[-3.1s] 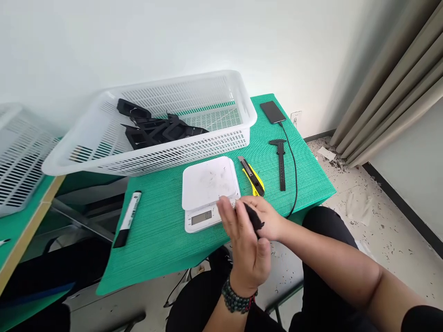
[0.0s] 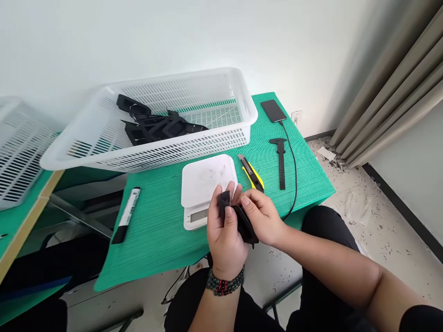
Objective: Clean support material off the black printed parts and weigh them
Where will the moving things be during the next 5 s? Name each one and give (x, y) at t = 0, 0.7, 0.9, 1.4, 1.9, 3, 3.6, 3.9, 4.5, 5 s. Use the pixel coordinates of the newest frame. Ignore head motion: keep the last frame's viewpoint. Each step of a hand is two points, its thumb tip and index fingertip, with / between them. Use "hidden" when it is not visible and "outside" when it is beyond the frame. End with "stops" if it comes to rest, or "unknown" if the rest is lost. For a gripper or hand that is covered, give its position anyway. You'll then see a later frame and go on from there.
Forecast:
black cloth scrap: (232, 212) (217, 206) (212, 207) (232, 204) (238, 209) (221, 227) (208, 230) (201, 235) (201, 243) (227, 247)
black printed frame part: (244, 224) (236, 215) (233, 221) (245, 207) (247, 204) (241, 247) (243, 238) (236, 246) (233, 256) (248, 215)
left hand: (229, 207)/(220, 188) (199, 203)/(214, 182) (186, 204)/(207, 180) (207, 211)/(222, 184) (217, 215)/(231, 186) (194, 234)/(220, 196) (176, 237)/(209, 204) (156, 244)/(192, 211) (179, 237)/(212, 217) (204, 236)/(222, 230)
right hand: (241, 197)/(239, 207) (237, 215)/(226, 194) (241, 221)/(224, 194) (250, 209)/(239, 185) (252, 206)/(236, 195) (247, 240)/(244, 243) (241, 239)/(238, 236) (231, 244)/(238, 246) (233, 253)/(235, 251) (238, 210)/(244, 200)

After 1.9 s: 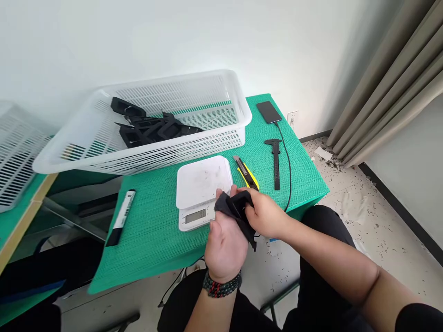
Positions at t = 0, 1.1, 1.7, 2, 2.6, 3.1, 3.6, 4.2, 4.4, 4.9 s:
black cloth scrap: (230, 210) (212, 228) (198, 232) (192, 237) (191, 244) (219, 249) (196, 263) (182, 266) (158, 270) (159, 254)
black printed frame part: (242, 205) (235, 248) (238, 239) (230, 247) (227, 257) (242, 216) (227, 236) (221, 250) (217, 259) (228, 235)
left hand: (210, 216)/(225, 188) (184, 236)/(212, 197) (166, 239)/(200, 206) (145, 246)/(184, 213) (169, 238)/(203, 219) (195, 237)/(213, 231) (151, 276)/(163, 233) (135, 280)/(156, 229) (67, 290)/(109, 231) (84, 269)/(121, 224)
right hand: (246, 207)/(230, 196) (241, 240)/(239, 244) (235, 240)/(233, 237) (225, 245)/(232, 247) (227, 254)/(229, 252) (231, 211)/(238, 202) (217, 235)/(219, 237) (219, 242)/(216, 247) (216, 254)/(214, 256) (209, 243)/(222, 237)

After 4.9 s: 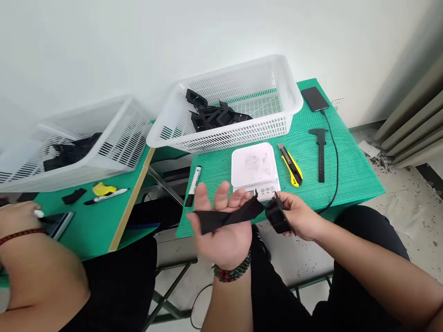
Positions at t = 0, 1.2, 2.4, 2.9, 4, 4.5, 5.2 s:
black cloth scrap: (227, 217) (246, 207) (221, 189) stops
black printed frame part: (276, 214) (305, 186) (280, 186) (264, 180) (208, 176) (292, 200) (292, 197)
left hand: (186, 215)/(206, 188) (213, 202)/(233, 185) (288, 198)/(274, 177) (267, 187)/(255, 174) (205, 190)/(208, 182) (276, 216)/(288, 204) (285, 211)/(293, 200)
right hand: (262, 217)/(270, 214) (304, 170)/(279, 175) (284, 182)/(282, 174) (282, 188)/(280, 160) (263, 211)/(261, 191) (285, 216)/(306, 176) (290, 214)/(307, 182)

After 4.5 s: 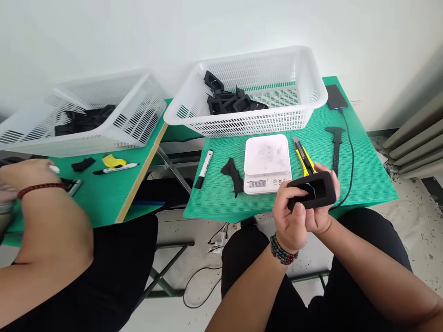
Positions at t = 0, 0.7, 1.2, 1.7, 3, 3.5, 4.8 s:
black printed frame part: (311, 191) (312, 188) (239, 137) (222, 150) (261, 153) stops
left hand: (297, 204)/(305, 195) (305, 200)/(310, 192) (239, 148)/(240, 148) (226, 159)/(224, 155) (220, 156)/(229, 158) (222, 155)/(230, 158) (246, 163)/(253, 152)
right hand: (300, 206)/(326, 170) (307, 205)/(330, 174) (303, 177)/(299, 157) (292, 183)/(283, 194) (290, 212)/(285, 224) (287, 213)/(281, 224) (287, 206)/(277, 210)

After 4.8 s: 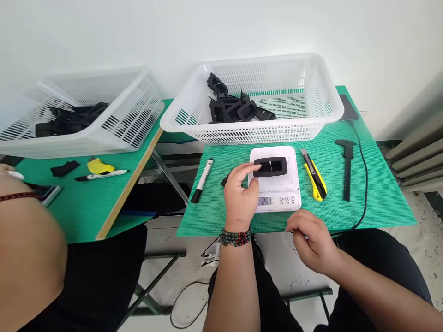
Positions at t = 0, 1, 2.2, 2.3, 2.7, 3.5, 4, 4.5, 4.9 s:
black printed frame part: (271, 167) (262, 167) (317, 199) (315, 196) (314, 195) (313, 192) (314, 188) (325, 181) (331, 176)
white marker with black cap: (202, 180) (202, 180) (202, 175) (201, 174) (207, 173) (351, 201) (355, 197) (360, 199) (331, 199)
left hand: (253, 178)/(261, 166) (246, 169)/(243, 172) (213, 172)/(206, 165) (207, 176)/(192, 169) (204, 179)/(204, 178) (332, 216)/(334, 208) (336, 211)/(345, 196) (333, 211)/(333, 203) (321, 207)/(314, 196)
right hand: (298, 230)/(288, 236) (336, 175)/(339, 165) (327, 185)/(316, 176) (325, 186)/(317, 170) (322, 194)/(319, 180) (334, 198)/(313, 195) (345, 192)/(322, 191) (365, 180)/(332, 184) (329, 181)/(323, 182)

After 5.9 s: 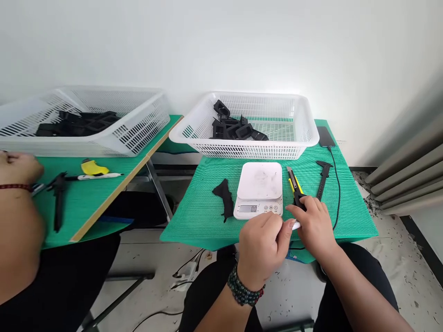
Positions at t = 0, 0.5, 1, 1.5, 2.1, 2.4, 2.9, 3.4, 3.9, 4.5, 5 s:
black printed frame part: (302, 202) (304, 206) (304, 206) (318, 193) (298, 203) (295, 206) (288, 210) (288, 212) (288, 216) (275, 204) (266, 199)
white marker with black cap: (295, 225) (300, 234) (295, 234) (340, 198) (326, 209) (336, 201) (339, 205) (341, 208) (339, 212) (319, 251) (332, 227)
left hand: (288, 220)/(280, 242) (296, 225)/(289, 244) (292, 219)/(288, 239) (300, 208)/(291, 192) (301, 206)/(294, 193) (290, 201)/(290, 193) (284, 200)/(284, 196) (285, 201)/(285, 202) (283, 203)/(282, 205) (267, 194)/(268, 192) (256, 191)/(259, 187)
right hand: (299, 212)/(287, 207) (297, 217)/(288, 214) (291, 217)/(292, 223) (325, 187)/(314, 182) (335, 184)/(301, 186) (358, 185)/(320, 193) (320, 195)/(318, 196) (319, 199)/(318, 205) (320, 195)/(318, 195) (295, 229)/(291, 224) (310, 205)/(310, 213)

